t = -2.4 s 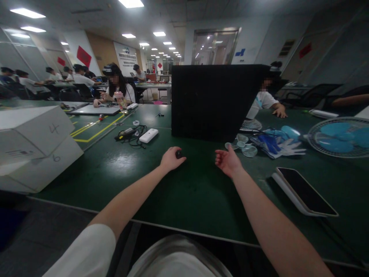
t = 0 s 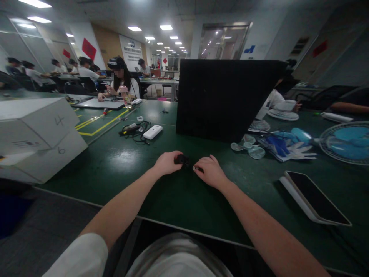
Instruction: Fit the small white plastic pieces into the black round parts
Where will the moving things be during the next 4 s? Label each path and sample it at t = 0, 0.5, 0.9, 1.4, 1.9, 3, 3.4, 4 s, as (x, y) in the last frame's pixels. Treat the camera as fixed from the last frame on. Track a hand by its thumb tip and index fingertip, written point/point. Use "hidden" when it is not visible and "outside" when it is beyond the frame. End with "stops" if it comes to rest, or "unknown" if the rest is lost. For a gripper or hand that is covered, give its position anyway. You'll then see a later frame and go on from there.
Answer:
small white plastic gear: (195, 168) (189, 165) (191, 166) (184, 158) (187, 162) stops
white plastic gear shaft: hidden hidden hidden (205, 164) (200, 158) (196, 164) stops
left hand: (181, 165)/(183, 155) (190, 174)/(192, 164) (191, 172)/(192, 161) (185, 163)/(184, 153) (186, 167)/(187, 156) (189, 169)/(190, 158) stops
right hand: (195, 169)/(193, 169) (193, 169)/(188, 168) (197, 168)/(194, 164) (205, 167)/(205, 163) (202, 160)/(201, 157) (226, 145)/(214, 152) (235, 146)/(221, 152) (234, 146)/(221, 152)

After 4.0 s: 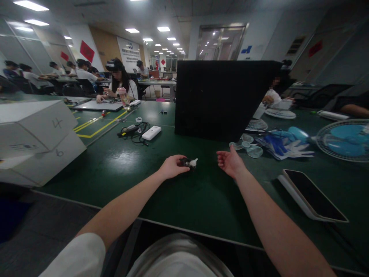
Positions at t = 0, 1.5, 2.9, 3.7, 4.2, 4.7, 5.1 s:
small black plastic housing: (185, 163) (136, 153) (134, 155) (170, 159) (173, 169) (207, 167) (198, 166)
small white plastic gear: (187, 164) hidden (140, 149) hidden hidden hidden hidden
white plastic gear shaft: (194, 162) (143, 151) (150, 157) (160, 177) (168, 188) (205, 190) (203, 180)
left hand: (188, 169)/(187, 159) (141, 157)/(137, 150) (144, 155)/(135, 145) (177, 163)/(174, 153) (181, 176)/(180, 164) (216, 171)/(210, 164) (206, 168)/(201, 162)

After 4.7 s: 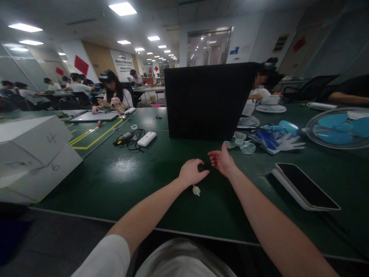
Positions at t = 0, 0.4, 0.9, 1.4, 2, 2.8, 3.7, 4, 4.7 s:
small black plastic housing: (201, 168) (192, 167) (191, 164) (183, 162) (173, 161) (177, 166) stops
small white plastic gear: hidden hidden hidden hidden (191, 162) (181, 167) stops
white plastic gear shaft: (196, 190) (191, 181) stops
left hand: (210, 171)/(204, 164) (200, 169)/(196, 163) (188, 158)/(188, 160) (180, 169)/(180, 155) (173, 164)/(172, 156) (180, 171)/(181, 162) (183, 172)/(182, 163) (183, 174)/(184, 165) (179, 170)/(179, 161)
right hand: (224, 144)/(210, 153) (219, 145)/(209, 154) (201, 153)/(199, 157) (189, 169)/(187, 159) (192, 160)/(191, 158) (183, 169)/(180, 168) (185, 165)/(182, 164) (184, 168)/(183, 169) (196, 178)/(192, 181)

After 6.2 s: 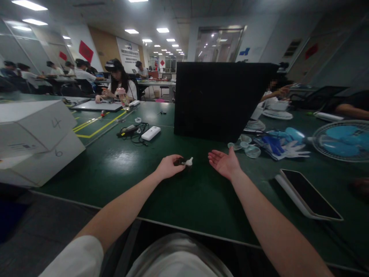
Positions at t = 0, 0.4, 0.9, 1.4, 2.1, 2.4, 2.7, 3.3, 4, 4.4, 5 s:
small black plastic housing: (180, 162) (181, 163) (168, 154) (128, 151) (129, 154) (132, 155) (134, 152) (170, 155) (204, 171) (188, 158) (195, 161)
small white plastic gear: hidden hidden hidden (128, 151) (128, 154) (131, 153) hidden hidden hidden (198, 177) hidden
white plastic gear shaft: (189, 162) (190, 163) (177, 154) (134, 151) (139, 154) (143, 147) (140, 150) hidden hidden (203, 163) (203, 163)
left hand: (184, 167)/(184, 159) (185, 169)/(185, 160) (172, 160)/(171, 151) (130, 153)/(127, 145) (134, 155)/(130, 146) (140, 150)/(132, 145) (141, 150)/(135, 146) (177, 156)/(173, 154) (213, 183)/(208, 167) (192, 161)/(194, 156) (189, 160)/(190, 153)
right hand: (232, 148)/(215, 149) (230, 147)/(215, 150) (230, 148)/(215, 151) (230, 148)/(215, 151) (229, 147)/(214, 151) (228, 147)/(214, 151) (227, 147)/(214, 151) (228, 147)/(214, 151) (228, 147)/(213, 151) (225, 147)/(212, 152) (191, 169)/(195, 156)

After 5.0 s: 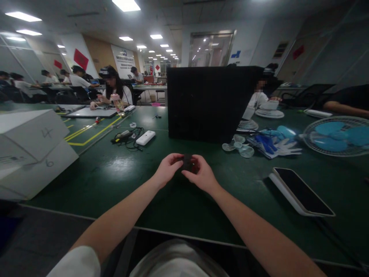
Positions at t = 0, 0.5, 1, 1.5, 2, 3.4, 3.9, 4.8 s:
small black plastic housing: (188, 163) (182, 166) (176, 163) (179, 170) (180, 169) (179, 169) (179, 167) (150, 157)
small white plastic gear: hidden hidden (192, 178) (183, 168) (183, 170) (182, 169) (181, 167) hidden
white plastic gear shaft: (197, 165) (197, 165) (197, 165) (197, 166) (198, 167) (188, 169) (187, 167) (157, 157)
left hand: (182, 163)/(183, 155) (176, 170)/(177, 158) (174, 169)/(174, 158) (181, 176)/(183, 164) (181, 175)/(181, 163) (181, 174)/(182, 163) (180, 173)/(181, 161) (154, 161)/(152, 154)
right hand: (184, 172)/(188, 158) (188, 174)/(184, 162) (191, 181)/(193, 180) (184, 171)/(184, 171) (192, 166)/(191, 165) (189, 168)/(188, 168) (223, 147)/(209, 152) (226, 147)/(211, 152)

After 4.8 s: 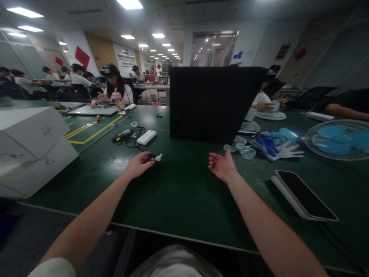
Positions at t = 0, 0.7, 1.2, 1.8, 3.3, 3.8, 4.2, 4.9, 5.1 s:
small black plastic housing: (151, 158) (131, 158) (130, 156) (162, 157) (188, 165) (185, 168) (182, 168) stops
small white plastic gear: hidden hidden (144, 168) (144, 168) (144, 168) (169, 172) (192, 177) (193, 168) (187, 168)
white plastic gear shaft: (159, 158) (137, 163) (139, 160) hidden hidden hidden hidden hidden hidden
left hand: (155, 162)/(153, 154) (132, 160)/(133, 152) (139, 155)/(133, 146) (169, 161)/(165, 153) (189, 174)/(187, 157) (180, 167)/(180, 163) (180, 171)/(179, 161) (179, 174)/(180, 164) (182, 176)/(183, 166)
right hand: (229, 149)/(213, 154) (227, 149)/(212, 154) (225, 149)/(211, 154) (226, 150)/(213, 153) (192, 171)/(191, 161) (189, 177)/(189, 161) (186, 182)/(186, 168) (194, 172)/(192, 171) (190, 172)/(189, 172)

